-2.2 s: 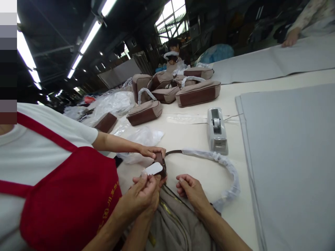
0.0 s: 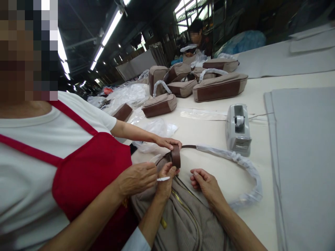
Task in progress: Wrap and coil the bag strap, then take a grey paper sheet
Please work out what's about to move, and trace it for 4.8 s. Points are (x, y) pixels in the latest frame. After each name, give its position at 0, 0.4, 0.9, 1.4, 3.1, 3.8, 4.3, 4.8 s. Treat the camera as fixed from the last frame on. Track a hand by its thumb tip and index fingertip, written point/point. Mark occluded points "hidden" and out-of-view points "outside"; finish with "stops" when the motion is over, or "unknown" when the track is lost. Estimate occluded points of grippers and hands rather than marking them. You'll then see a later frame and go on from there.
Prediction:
coiled brown leather strap: hidden (173, 156) (173, 157) (171, 150) hidden hidden (183, 159) (190, 163)
right hand: (192, 172)/(191, 173) (192, 171)/(190, 173) (189, 163)/(188, 165) (190, 165)/(188, 167) (188, 166)/(187, 169) (188, 166)/(188, 173) (191, 165)/(188, 167) (207, 162)/(208, 161)

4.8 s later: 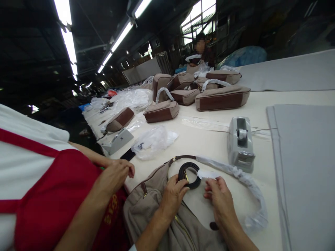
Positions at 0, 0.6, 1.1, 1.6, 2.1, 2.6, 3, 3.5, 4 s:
coiled brown leather strap: (189, 175) (193, 177) (208, 187) (207, 187) (190, 160) (186, 151) stops
left hand: (186, 188)/(189, 182) (189, 190)/(184, 167) (191, 197)/(182, 166) (185, 192)/(179, 172) (184, 208)/(178, 197) (180, 177)/(179, 176) outside outside (308, 241)/outside
right hand: (208, 177)/(209, 175) (213, 183)/(208, 175) (248, 221)/(244, 206) (217, 201)/(211, 192) (198, 167)/(193, 163) (260, 219)/(253, 193) unknown

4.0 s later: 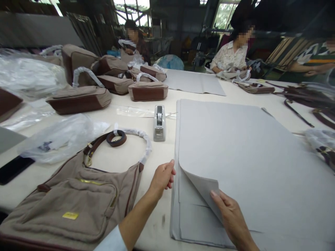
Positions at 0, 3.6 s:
grey paper sheet: (247, 160) (150, 178)
left hand: (174, 160)/(175, 174) (171, 213)/(169, 208)
right hand: (212, 192)/(205, 190) (197, 213)/(190, 210)

